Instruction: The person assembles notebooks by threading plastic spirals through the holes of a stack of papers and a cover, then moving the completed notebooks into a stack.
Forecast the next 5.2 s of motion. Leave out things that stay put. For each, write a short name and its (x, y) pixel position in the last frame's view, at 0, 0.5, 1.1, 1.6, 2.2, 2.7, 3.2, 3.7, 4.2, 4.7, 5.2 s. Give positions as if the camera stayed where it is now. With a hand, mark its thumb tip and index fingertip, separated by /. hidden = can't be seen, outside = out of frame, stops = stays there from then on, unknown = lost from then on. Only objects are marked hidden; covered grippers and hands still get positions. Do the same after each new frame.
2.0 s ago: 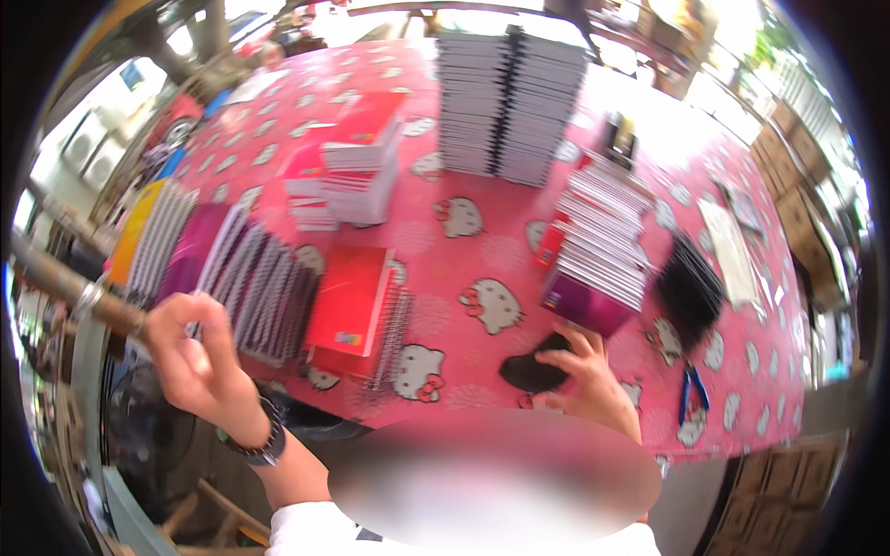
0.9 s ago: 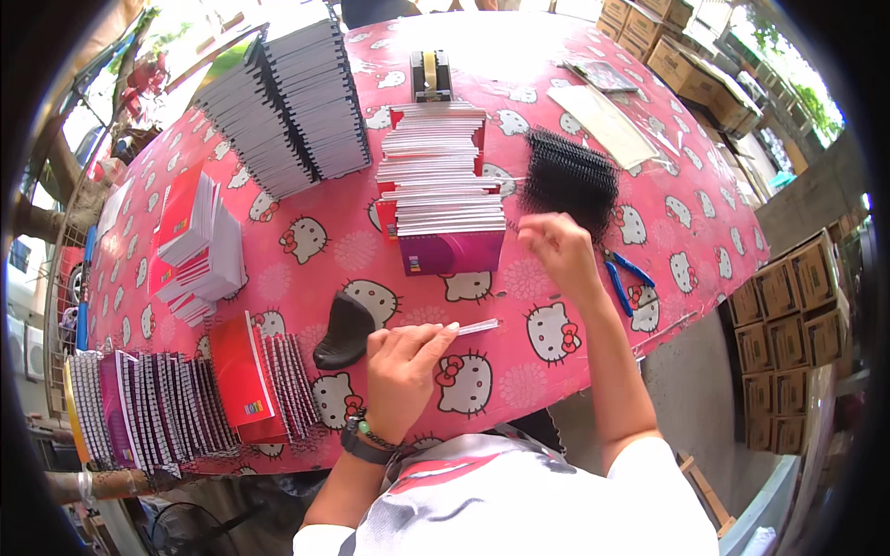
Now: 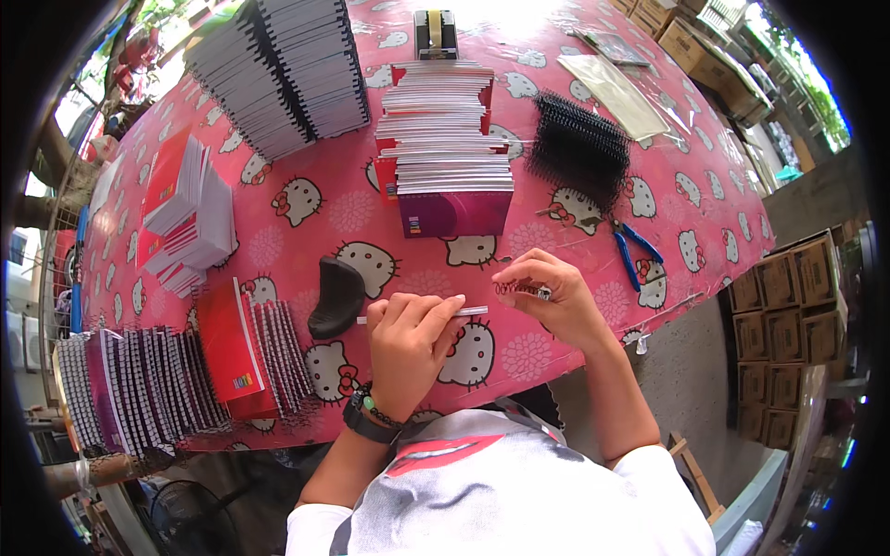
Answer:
black rubber pad: (337, 296) (337, 296) (337, 299) (553, 269) (544, 293) (494, 333) (473, 325) (456, 311) (444, 308) (544, 284) (553, 274)
purple notebook: (428, 316) (424, 316) (425, 320) (430, 324) (434, 330) (435, 336) (426, 329) (443, 331) (448, 336) (489, 344) (448, 333)
black plastic spiral: (523, 289) (513, 310) (524, 333) (530, 346) (529, 351) (521, 365) (499, 361) (490, 351) (466, 337) (497, 335) (454, 320)
left hand: (458, 319)/(458, 301) (461, 323)/(460, 303) (487, 339)/(479, 320) (490, 340)/(485, 321) (468, 333)/(458, 315) (458, 345)/(455, 309) (415, 329)/(390, 280) (408, 333)/(402, 314) (397, 334)/(399, 308) (444, 340)/(451, 320) (429, 328)/(426, 314)
right hand: (504, 297)/(498, 281) (499, 323)/(481, 303) (348, 277)/(344, 239) (559, 246)/(563, 224) (532, 326)/(532, 278) (502, 355)/(482, 330) (486, 340)/(464, 316) (461, 326)/(447, 308) (447, 333)/(437, 303) (520, 321)/(519, 273) (459, 332)/(441, 307)

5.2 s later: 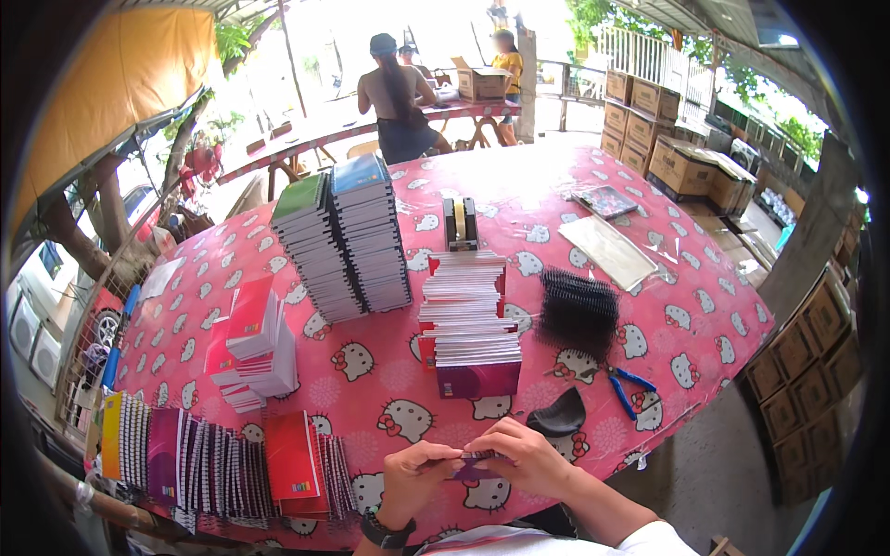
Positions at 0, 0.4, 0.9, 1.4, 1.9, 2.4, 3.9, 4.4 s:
purple notebook: (473, 466) (472, 471) (466, 471) (156, 443) (167, 451) stops
purple notebook: (478, 381) (478, 381) (478, 381) (478, 381) (478, 381) (473, 379) (472, 412) (478, 419)
black plastic spiral: (477, 455) (471, 456) (309, 464) (140, 428) hidden hidden hidden hidden
left hand: (457, 462)/(456, 451) (454, 459)/(454, 451) (454, 455)/(447, 440) (94, 475)/(98, 456) (153, 389)/(151, 363) (415, 480)/(408, 462) (441, 396)/(449, 384) (450, 403)/(462, 390)
right hand: (480, 462)/(467, 444) (471, 465)/(465, 445) (465, 459)/(461, 449) (487, 421)/(482, 401) (481, 374)/(477, 354) (489, 371)/(486, 358) (509, 399)/(503, 382) (506, 400)/(506, 376)

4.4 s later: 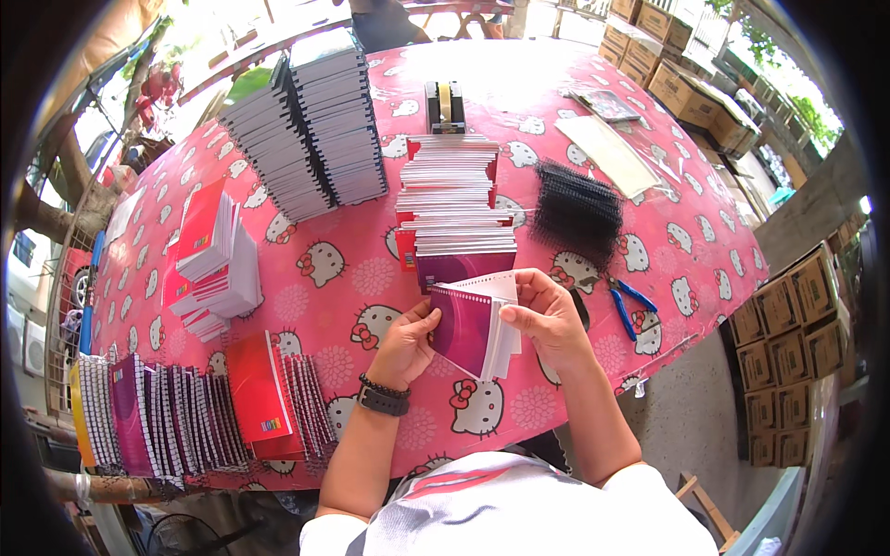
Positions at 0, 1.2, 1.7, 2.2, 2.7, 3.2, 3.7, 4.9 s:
purple notebook: (466, 329) (452, 344) (464, 346) (473, 357) (440, 363) (440, 354) (448, 359) (443, 368)
purple notebook: hidden (450, 319) (456, 280) stops
left hand: (433, 309)/(446, 294) (441, 337)/(414, 294) (440, 342)/(423, 307) (447, 355)/(419, 302) (415, 367)/(397, 335) (438, 362)/(449, 335) (453, 370)/(466, 352) (463, 373)/(467, 361)
right hand: (503, 310)/(502, 280) (485, 331)/(473, 312) (489, 295)/(491, 263) (488, 353)/(496, 309) (472, 358)/(479, 332) (458, 324)/(459, 319) (573, 229)/(566, 220) (526, 361)/(518, 356)

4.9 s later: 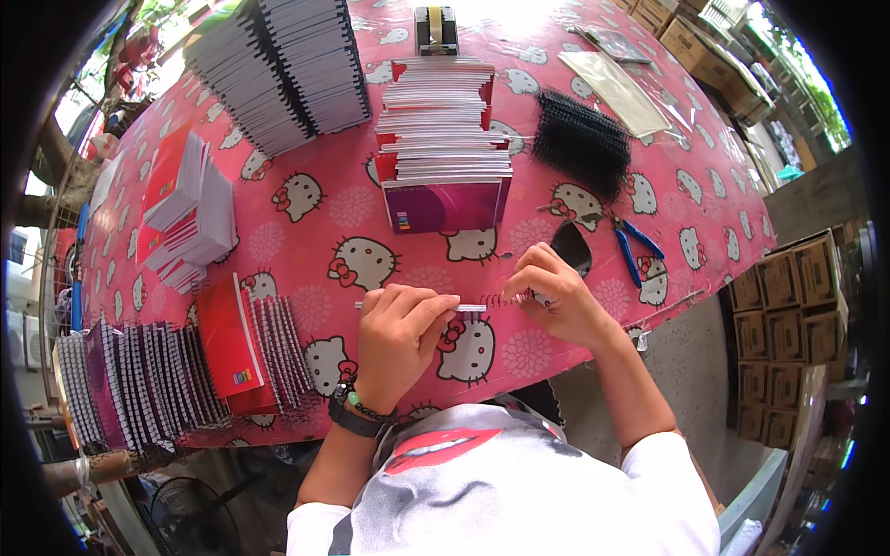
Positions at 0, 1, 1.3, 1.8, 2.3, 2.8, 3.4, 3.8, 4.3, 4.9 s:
black rubber pad: (572, 247) (552, 263) (553, 261) (495, 318) (484, 298) (466, 296) (444, 309) (478, 285) (561, 269) (561, 269)
purple notebook: (421, 307) (417, 318) (423, 315) (429, 317) (429, 320) (424, 315) (431, 323) (454, 336) (452, 325) (422, 346)
black plastic spiral: (512, 299) (518, 326) (526, 329) (515, 342) (510, 342) (484, 342) (467, 344) (470, 327) (462, 305) (427, 318)
left hand: (449, 312)/(453, 300) (476, 334)/(467, 321) (481, 334)/(477, 310) (453, 330)/(445, 316) (452, 332)/(444, 272) (397, 308)/(389, 270) (389, 303)/(388, 277) (403, 312)/(408, 287) (430, 311)/(429, 292) (411, 329)/(408, 318)
right hand: (520, 301)/(511, 295) (534, 292)/(543, 244) (545, 295)/(555, 248) (514, 325)/(488, 309) (488, 317)/(480, 296) (469, 309)/(463, 285) (456, 307)/(438, 290) (479, 311)/(475, 273) (450, 325)/(446, 290) (418, 335)/(426, 313)

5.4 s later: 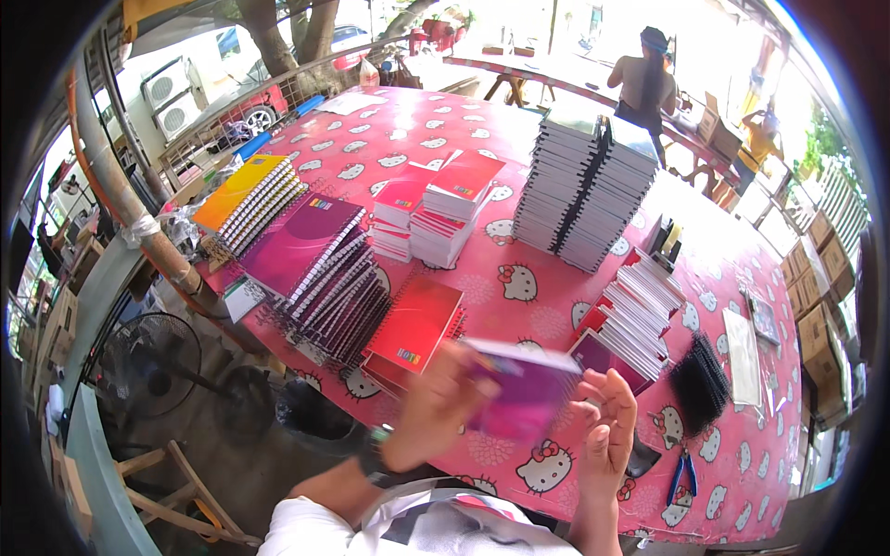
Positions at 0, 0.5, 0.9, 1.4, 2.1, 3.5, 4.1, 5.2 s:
purple notebook: (519, 389) (184, 194) (311, 223) (291, 234) stops
purple notebook: (606, 364) (606, 364) (606, 364) (605, 361) (544, 413) (550, 420) (548, 423) (562, 436)
left hand: (486, 386)/(480, 363) (168, 172)/(170, 158) (341, 277)/(356, 258) (267, 273)/(286, 247) (535, 416)/(540, 384) (563, 439)/(574, 428) (564, 442)/(571, 432) (570, 450)/(576, 434)
right hand: (605, 421)/(603, 380) (596, 426)/(596, 417) (562, 440)/(564, 429) (620, 370)/(633, 353) (576, 417)/(586, 409) (642, 416)/(642, 396) (586, 462)/(586, 447) (594, 466)/(610, 438)

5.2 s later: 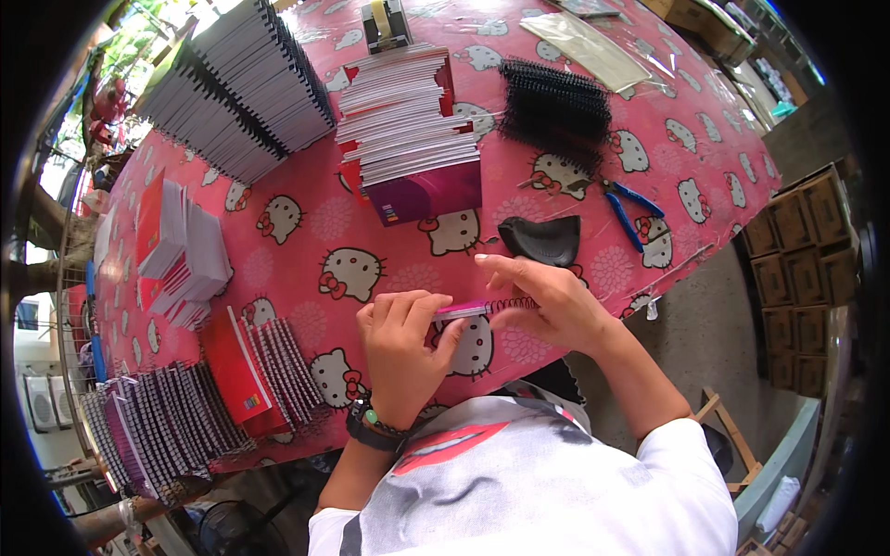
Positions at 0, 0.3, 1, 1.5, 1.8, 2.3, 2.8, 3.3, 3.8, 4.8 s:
black rubber pad: (541, 239) (529, 236) (523, 242) (496, 308) (490, 297) (466, 282) (413, 305) (477, 247) (491, 241) (491, 241)
purple notebook: (438, 314) (421, 320) (425, 304) (422, 314) (426, 316) (436, 316) (445, 315) (449, 310) (431, 320) (134, 454)
black plastic spiral: (517, 303) (520, 313) (533, 318) (519, 344) (512, 333) (492, 332) (469, 332) (442, 296) (441, 314) hidden
left hand: (460, 319)/(446, 301) (487, 333)/(474, 316) (484, 324)/(478, 302) (445, 331)/(434, 318) (446, 326)/(439, 306) (420, 319)/(363, 263) (397, 312)/(389, 286) (399, 319)/(395, 293) (416, 330)/(409, 314) (93, 389)/(78, 353)
right hand: (502, 308)/(483, 271) (526, 258)/(533, 232) (507, 272)/(528, 223) (506, 323)/(484, 299) (495, 307)/(479, 285) (485, 320)/(464, 292) (474, 302)/(446, 291) (494, 264)/(495, 223) (420, 334)/(421, 303) (437, 169)/(427, 154)

